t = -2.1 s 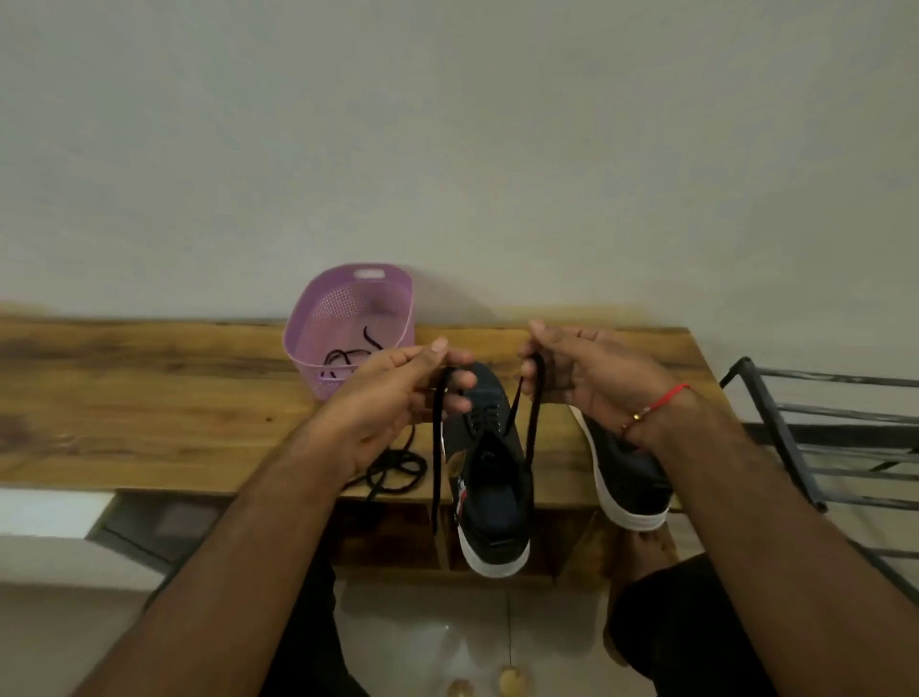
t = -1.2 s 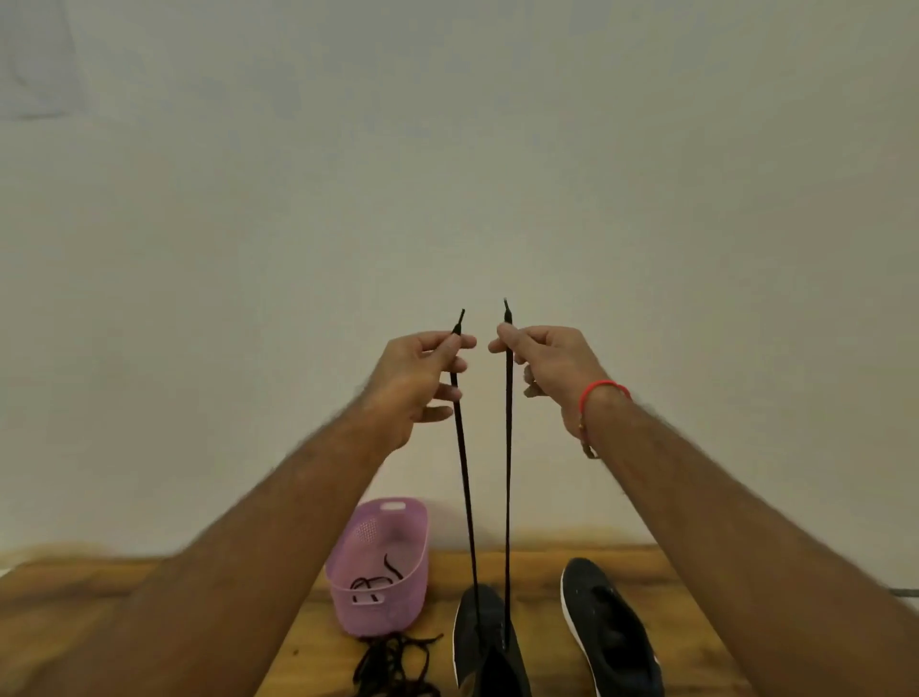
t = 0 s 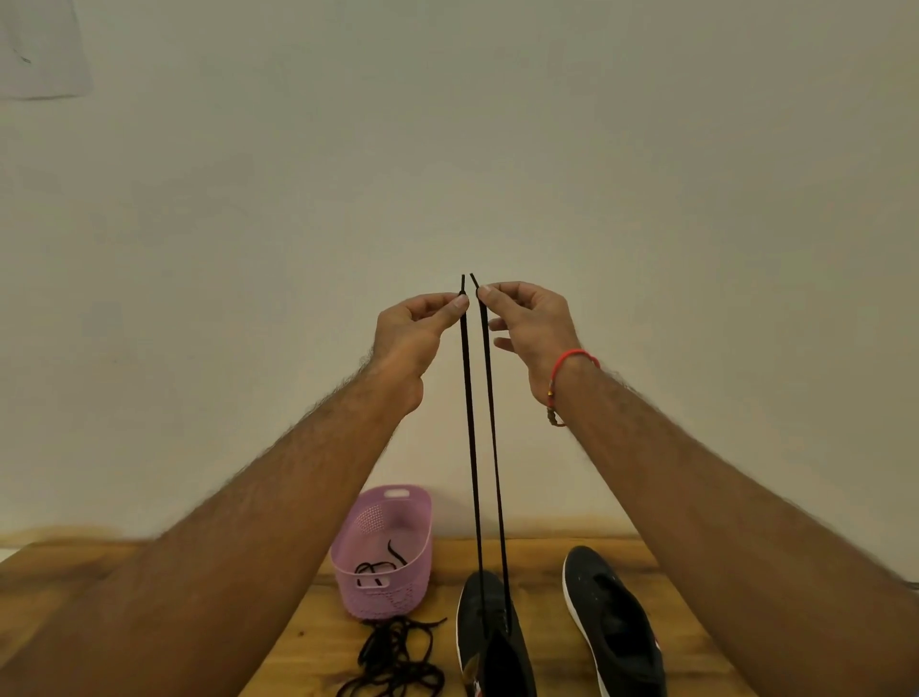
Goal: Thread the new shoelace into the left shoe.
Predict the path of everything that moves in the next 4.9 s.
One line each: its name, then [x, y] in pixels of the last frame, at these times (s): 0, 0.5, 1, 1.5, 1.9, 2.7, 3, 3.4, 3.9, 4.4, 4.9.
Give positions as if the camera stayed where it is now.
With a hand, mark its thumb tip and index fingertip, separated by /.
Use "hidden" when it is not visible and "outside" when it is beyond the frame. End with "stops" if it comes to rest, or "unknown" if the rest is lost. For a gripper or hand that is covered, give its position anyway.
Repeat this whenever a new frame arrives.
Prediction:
black shoelace: [487, 481] [491, 512] [505, 520] [501, 579] [501, 575] [491, 575] [492, 625] [491, 622] [495, 629] [494, 637] [491, 614]
left hand: [467, 294]/[461, 297] [504, 328]/[496, 332] [488, 385]/[484, 387] [479, 596]/[482, 584] [497, 583]/[490, 574] [396, 528]/[399, 510] [359, 603]/[384, 584] [465, 625]/[471, 607] [479, 630]/[479, 631] [458, 650]/[460, 650] [462, 580]/[463, 555]
right hand: [482, 288]/[482, 294] [514, 373]/[488, 373] [497, 503]/[484, 550] [500, 540]/[489, 551] [500, 551]/[492, 550] [542, 560]/[530, 568] [591, 578]/[590, 589] [525, 595]/[518, 577] [517, 644]/[518, 647] [544, 630]/[547, 637] [508, 586]/[510, 567]

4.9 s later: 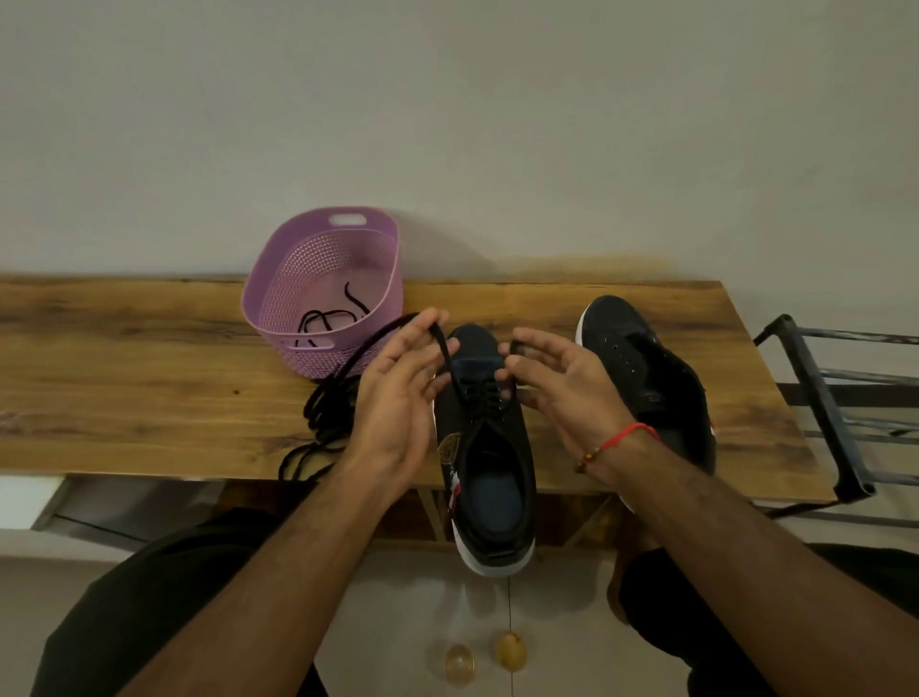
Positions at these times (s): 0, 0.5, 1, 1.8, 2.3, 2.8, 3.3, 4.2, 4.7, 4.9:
black shoelace: [482, 394] [493, 369] [484, 382] [484, 384] [486, 384] [476, 392] [484, 393] [506, 391] [539, 422] [549, 432]
left hand: [438, 351]/[441, 315] [474, 338]/[489, 334] [481, 423]/[480, 419] [486, 409]/[483, 403] [488, 395]/[485, 385] [426, 388]/[420, 383] [437, 389]/[443, 366] [495, 341]/[514, 351] [568, 440]/[558, 429] [572, 445]/[558, 425]
right hand: [510, 358]/[516, 331] [479, 379]/[467, 380] [479, 380]/[473, 372] [486, 380]/[479, 366] [497, 367]/[485, 365] [522, 371]/[505, 394] [541, 387]/[531, 398] [501, 361]/[498, 404] [570, 304]/[547, 303] [594, 285]/[572, 303]

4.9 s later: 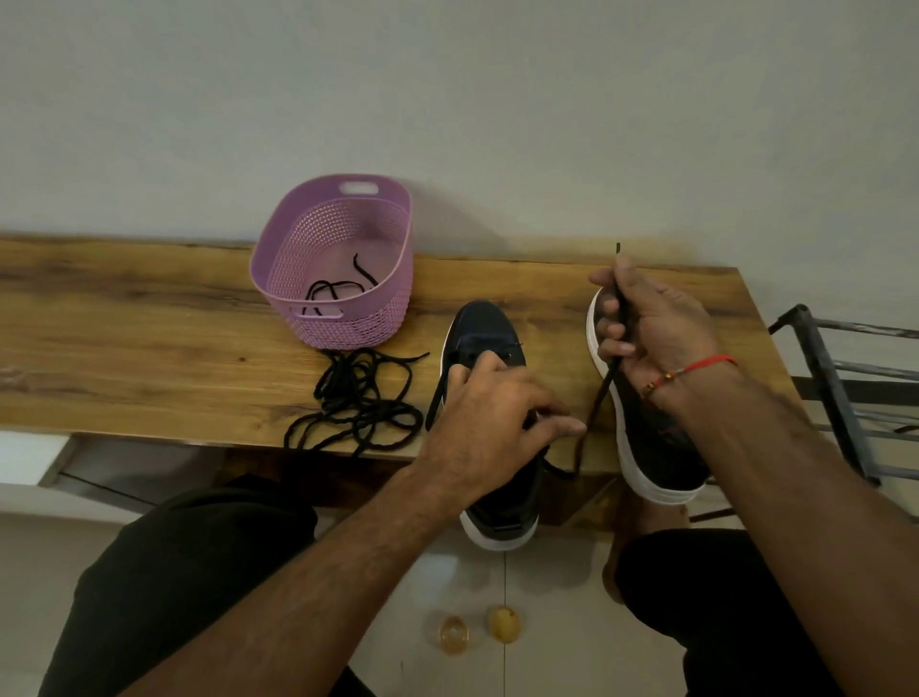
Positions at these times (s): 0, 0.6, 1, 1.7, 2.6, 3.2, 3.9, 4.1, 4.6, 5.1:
black shoelace: [560, 410] [506, 389] [503, 389] [501, 387] [499, 385] [487, 385] [487, 386] [491, 385] [489, 389] [499, 391]
left hand: [584, 423]/[569, 403] [506, 413]/[492, 370] [503, 398]/[489, 391] [499, 395]/[493, 394] [491, 384]/[490, 387] [326, 295]/[340, 305] [425, 361]/[439, 374] [492, 416]/[467, 412] [476, 421]/[492, 429] [484, 391]/[485, 386]
right hand: [614, 262]/[590, 281] [527, 374]/[517, 363] [514, 379]/[507, 380] [510, 383]/[498, 380] [508, 379]/[499, 379] [512, 371]/[509, 364] [510, 371]/[503, 367] [512, 370]/[505, 367] [510, 374]/[503, 370] [519, 388]/[502, 383]

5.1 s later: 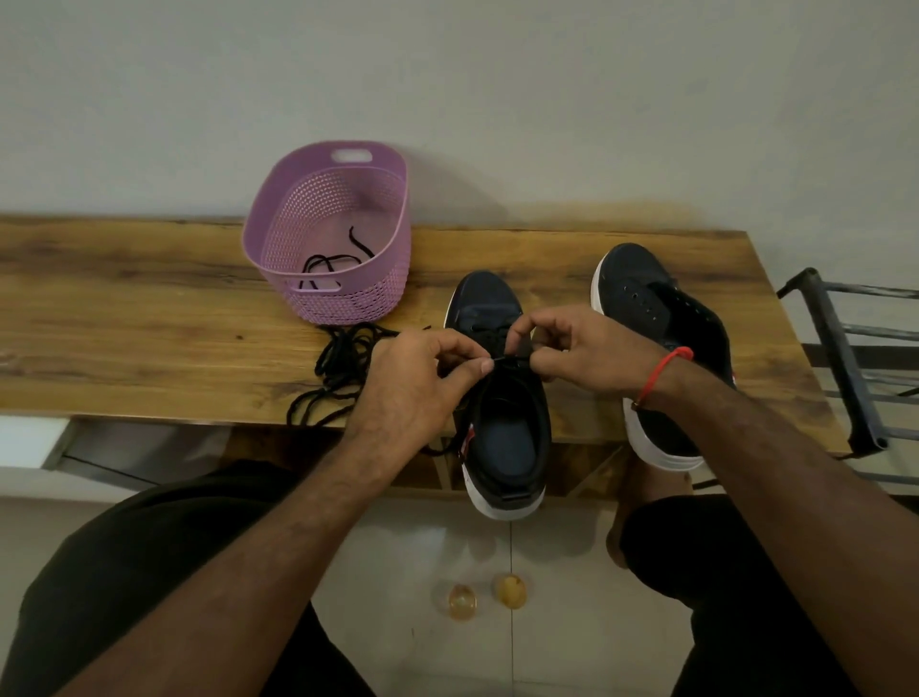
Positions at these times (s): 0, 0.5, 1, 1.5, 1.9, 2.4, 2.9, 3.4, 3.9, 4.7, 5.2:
left hand: [489, 361]/[490, 356] [484, 353]/[478, 353] [495, 351]/[484, 352] [501, 355]/[498, 347] [480, 365]/[477, 335] [478, 383]/[478, 366] [482, 355]/[481, 362] [503, 358]/[492, 359] [502, 367]/[496, 364] [505, 370]/[503, 368] [510, 379]/[506, 377]
right hand: [525, 358]/[507, 353] [505, 349]/[503, 350] [510, 349]/[506, 355] [511, 358]/[507, 359] [549, 304]/[546, 314] [584, 269]/[584, 270] [531, 311]/[514, 307] [514, 341]/[510, 341] [509, 340]/[506, 343] [508, 359]/[505, 364] [514, 354]/[513, 361]

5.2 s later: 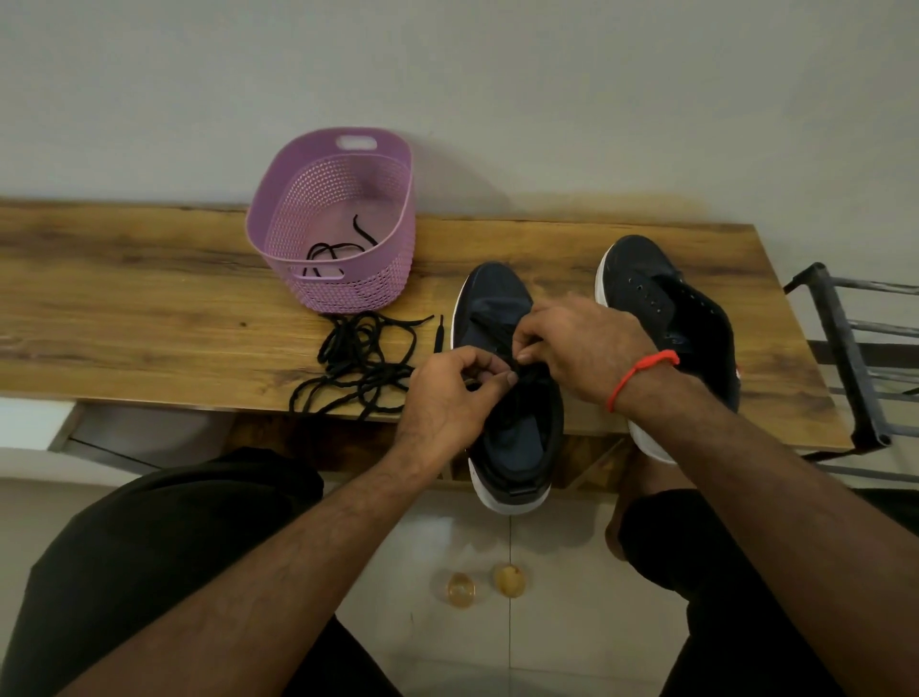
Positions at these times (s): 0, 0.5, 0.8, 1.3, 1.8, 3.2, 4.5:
left hand: [511, 369]/[507, 367] [504, 341]/[501, 346] [509, 359]/[506, 363] [502, 349]/[499, 355] [499, 348]/[496, 362] [381, 265]/[382, 242] [504, 348]/[507, 345]
right hand: [516, 345]/[514, 352] [519, 346]/[518, 352] [522, 349]/[523, 349] [521, 348]/[518, 341] [522, 336]/[515, 336] [512, 337]/[521, 333] [522, 337]/[521, 343]

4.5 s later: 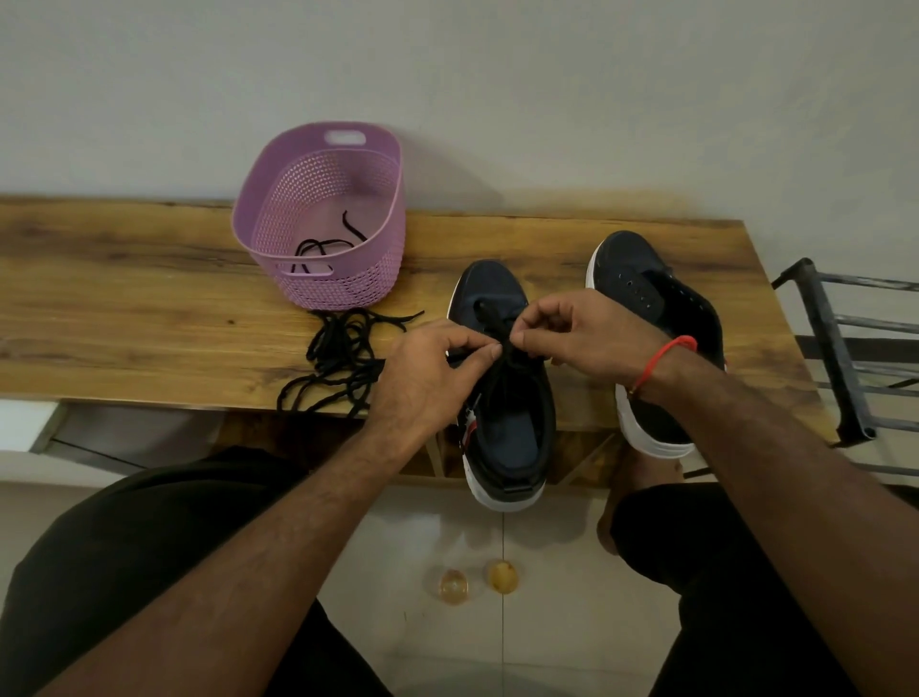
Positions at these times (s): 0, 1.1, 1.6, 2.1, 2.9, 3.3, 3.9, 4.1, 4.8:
black sneaker with white sole: [503, 385] [503, 385] [503, 385] [503, 385] [503, 385] [502, 384] [495, 317] [498, 306] [503, 268]
black shoelace: [504, 346] [501, 345] [509, 341] [505, 349] [502, 349] [503, 344] [496, 281] [501, 268] [504, 231]
left hand: [495, 344]/[498, 341] [485, 352]/[482, 336] [466, 359]/[488, 321] [488, 334]/[496, 325] [476, 349]/[469, 329] [499, 364]/[482, 312] [482, 320]/[455, 253] [509, 332]/[488, 288] [482, 290]/[484, 253]
right hand: [512, 333]/[511, 339] [514, 328]/[513, 332] [586, 280]/[587, 285] [519, 358]/[520, 351] [535, 367]/[545, 364] [536, 384]/[526, 332] [522, 316]/[534, 262] [510, 334]/[534, 275] [531, 295]/[537, 258]

